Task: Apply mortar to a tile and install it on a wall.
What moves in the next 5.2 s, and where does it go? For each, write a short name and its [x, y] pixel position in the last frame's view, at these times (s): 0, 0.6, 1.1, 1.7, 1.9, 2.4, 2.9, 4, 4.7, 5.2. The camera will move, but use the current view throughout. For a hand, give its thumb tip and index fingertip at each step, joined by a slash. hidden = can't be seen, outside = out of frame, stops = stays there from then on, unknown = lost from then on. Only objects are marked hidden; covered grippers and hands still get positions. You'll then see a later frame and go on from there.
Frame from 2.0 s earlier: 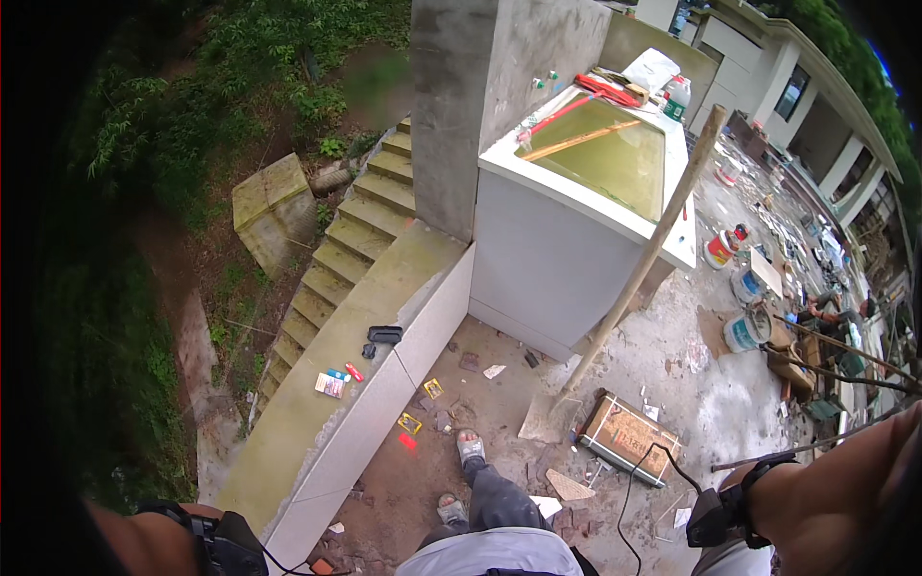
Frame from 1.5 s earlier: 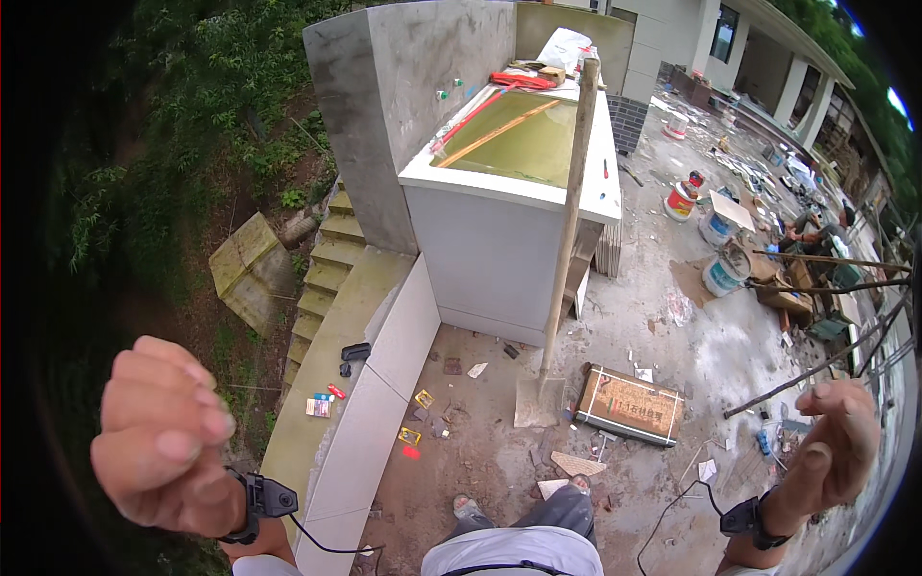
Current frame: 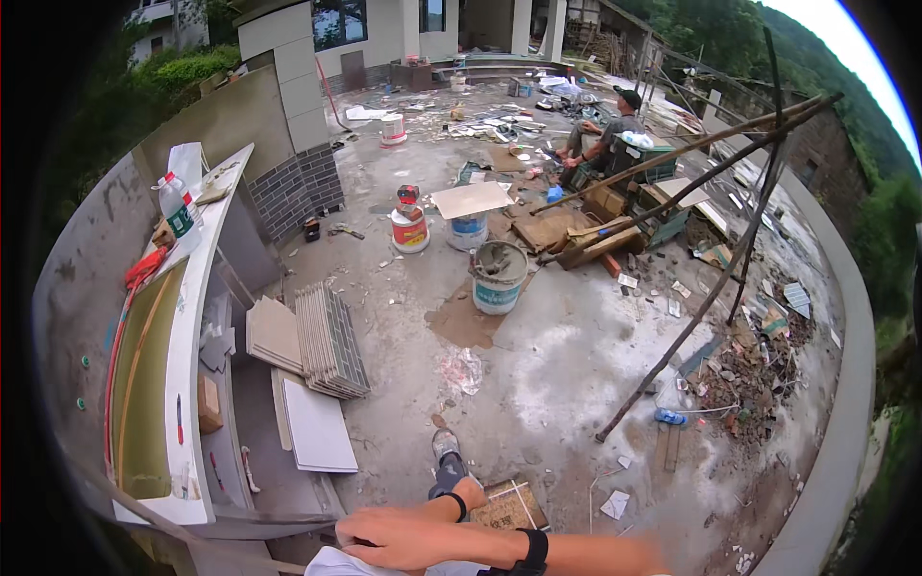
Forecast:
red-handled trowel: [480, 268] [480, 268] [480, 268] [480, 266] [486, 298] [514, 276] [512, 300] [498, 262] [508, 211] [539, 282]
left hand: [466, 498]/[465, 498] [427, 374]/[427, 375] [421, 297]/[420, 299] [412, 254]/[414, 259] [403, 262]/[407, 269] [397, 259]/[401, 264] [414, 246]/[415, 248] [420, 244]/[420, 248] stops
right hand: [349, 549]/[361, 543] [307, 272]/[317, 285] [364, 155]/[365, 178] [478, 244]/[483, 254] [478, 278]/[485, 288] [514, 256]/[521, 260] [512, 282]/[514, 286] [491, 242]/[497, 244] [489, 202]/[495, 202] [537, 266]/[542, 267]

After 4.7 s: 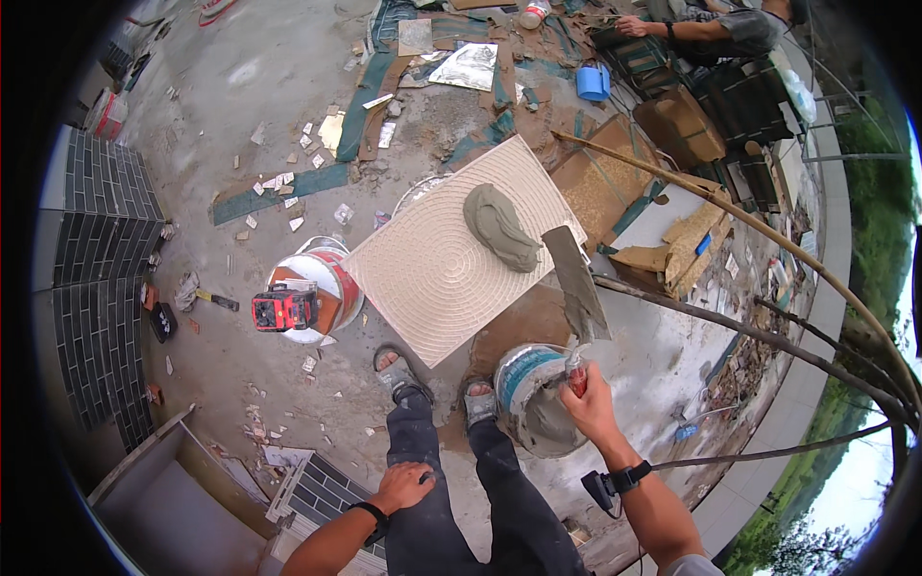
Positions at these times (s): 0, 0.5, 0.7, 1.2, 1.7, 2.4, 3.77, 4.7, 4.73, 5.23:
red-handled trowel: [581, 310] [615, 414] [583, 409] [547, 424] [580, 446] [535, 358] [521, 352] [539, 464] [537, 469] [563, 446]
left hand: [433, 480]/[430, 470] [434, 484]/[432, 479] [433, 488]/[429, 481] [433, 484]/[427, 476] [443, 484]/[437, 476] [438, 481]/[436, 475] [451, 490]/[445, 484] [440, 499]/[436, 492] [439, 497]/[435, 490] [438, 493]/[433, 485]
right hand: [567, 386]/[581, 375] [629, 439]/[636, 439] [587, 426]/[593, 426] [548, 450]/[554, 444] [586, 480]/[593, 473] [523, 429]/[533, 420] [527, 417]/[540, 407] [543, 501]/[550, 498] [545, 508]/[552, 504] [565, 480]/[569, 487]

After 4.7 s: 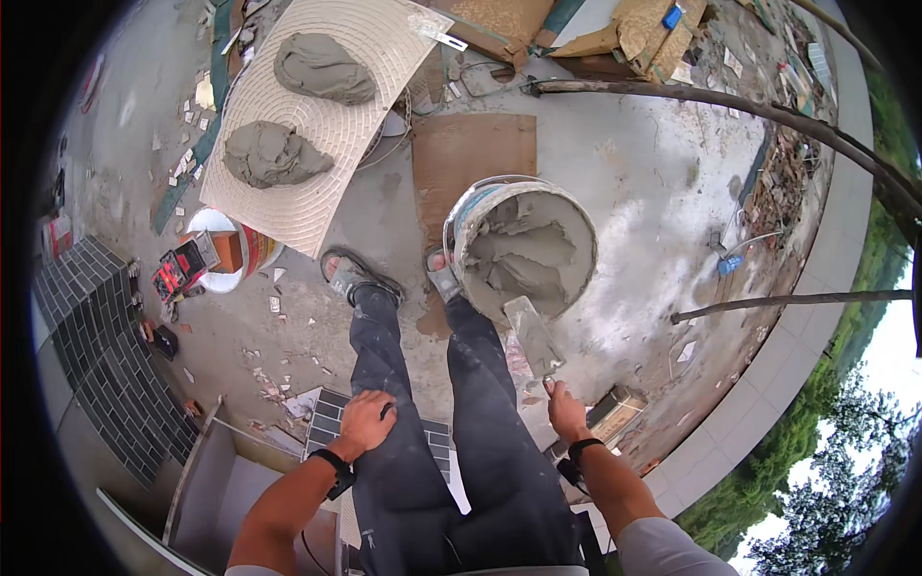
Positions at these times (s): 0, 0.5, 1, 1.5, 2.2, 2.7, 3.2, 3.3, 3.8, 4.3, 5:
red-handled trowel: [534, 346] [555, 311] [436, 194] [295, 196] [336, 183] [409, 100] [341, 93] [387, 46] [273, 195] [342, 93] [415, 52]
left hand: [398, 413]/[395, 405] [398, 408]/[394, 398] [350, 373]/[348, 360] [310, 400]/[309, 395] [289, 262]/[309, 259] [279, 271]/[301, 265] [286, 258]/[309, 252] [289, 254]/[313, 247] [290, 254]/[316, 249] [288, 254]/[314, 253] [290, 262]/[310, 263]
right hand: [553, 395]/[561, 388] [565, 356]/[575, 364] [487, 242]/[510, 258] [318, 224]/[337, 241] [376, 201]/[392, 225] [432, 138]/[458, 145] [391, 122]/[411, 101] [414, 84]/[438, 76] [298, 202]/[322, 215] [373, 106]/[403, 102] [436, 89]/[460, 94]

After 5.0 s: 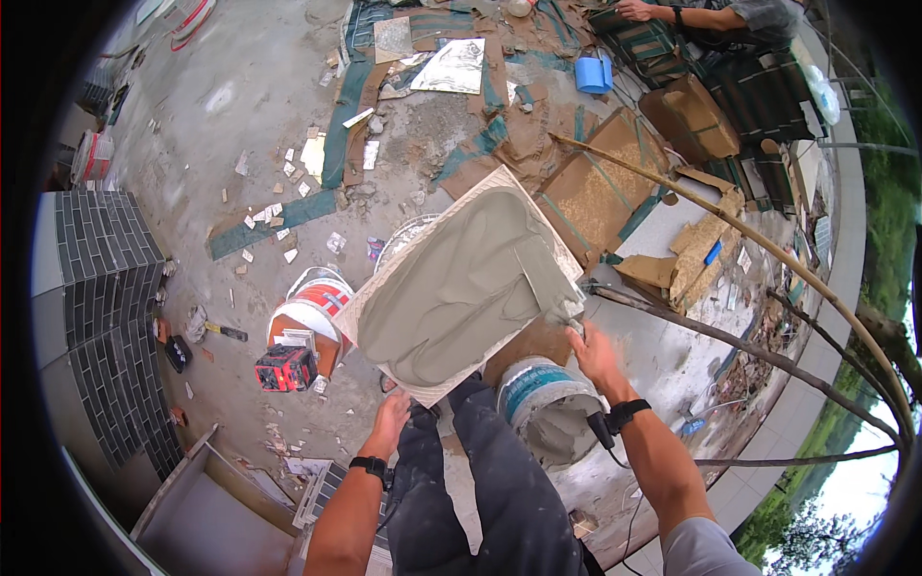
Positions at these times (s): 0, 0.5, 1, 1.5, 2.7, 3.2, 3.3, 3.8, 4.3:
red-handled trowel: [555, 292] [489, 370] [585, 294] [594, 280] [498, 155] [440, 241] [407, 256] [467, 272] [346, 317]
left hand: [397, 396]/[399, 391] [391, 396]/[396, 391] [392, 395]/[392, 392] [388, 402]/[387, 399] [401, 407]/[401, 400] [405, 402]/[408, 393] [406, 399]/[411, 390] [383, 423]/[390, 415] [383, 435]/[389, 427]
right hand: [564, 336]/[575, 341] [519, 407]/[533, 397] [612, 334]/[625, 329] [618, 306]/[625, 309] [527, 171]/[549, 167] [473, 248]/[492, 268] [433, 259]/[452, 278] [497, 289]/[506, 309] [369, 328]/[389, 342]

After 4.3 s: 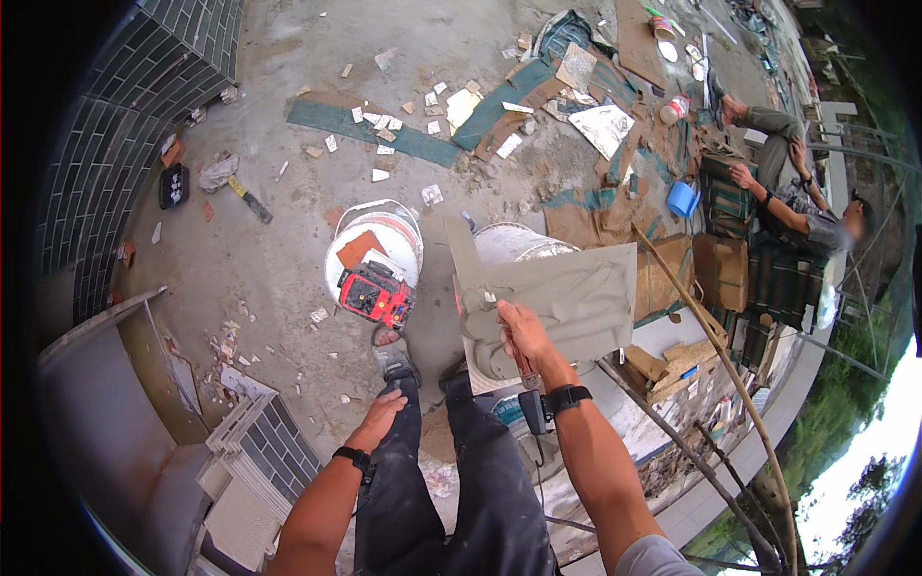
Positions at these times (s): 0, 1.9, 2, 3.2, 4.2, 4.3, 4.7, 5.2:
red-handled trowel: [474, 281] [500, 410] [498, 411] [457, 343] [506, 383] [495, 396] [467, 397] [545, 379]
left hand: [404, 400]/[402, 393] [389, 430]/[384, 418] [387, 429]/[382, 417] unknown
right hand: [501, 305]/[501, 324] [519, 445]/[525, 445] [517, 445]/[523, 443] [498, 366]/[504, 359] [541, 406]/[549, 396] [529, 413]/[536, 403] [488, 430]/[493, 418] [525, 407]/[520, 411]

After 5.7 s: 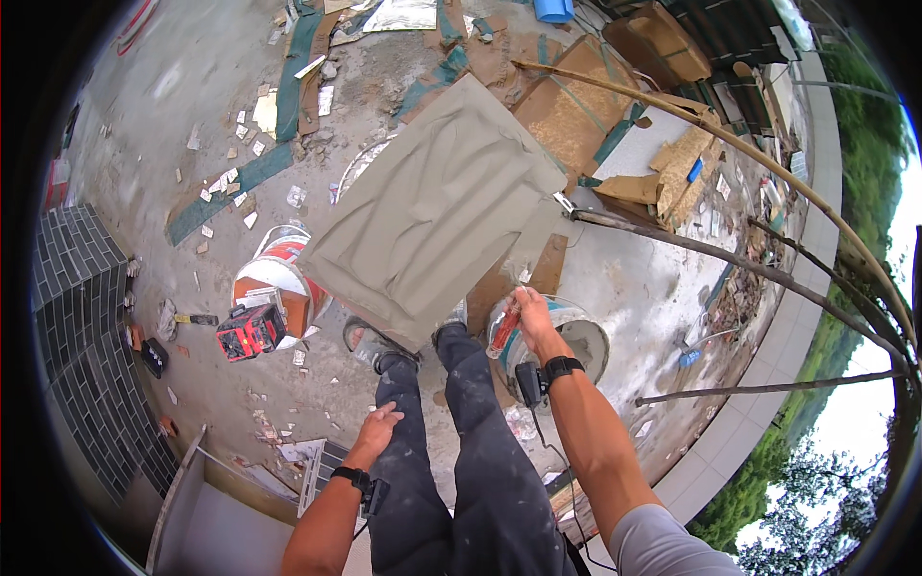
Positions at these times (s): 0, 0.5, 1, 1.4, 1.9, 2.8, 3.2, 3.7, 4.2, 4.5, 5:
red-handled trowel: [526, 256] [550, 251] [452, 295] [521, 210] [450, 199] [483, 234] [519, 237] [451, 325] [544, 265] [459, 343] [512, 270]
left hand: [393, 416]/[399, 409] [394, 412]/[393, 402] [393, 412]/[397, 404] [372, 423]/[374, 414] [391, 413]/[393, 404] [379, 425]/[379, 414] [381, 413]/[383, 404] [384, 425]/[385, 415] [380, 420]/[382, 411] [377, 429]/[375, 417] [388, 414]/[386, 402]
right hand: [517, 288]/[513, 295] [566, 287]/[560, 297] [489, 332]/[503, 324] [533, 237]/[525, 251] [478, 225]/[480, 240] [517, 259]/[518, 276] [547, 275]/[563, 272] [489, 353]/[495, 369] [561, 306]/[576, 310] [501, 367]/[503, 379] [546, 314]/[561, 303]

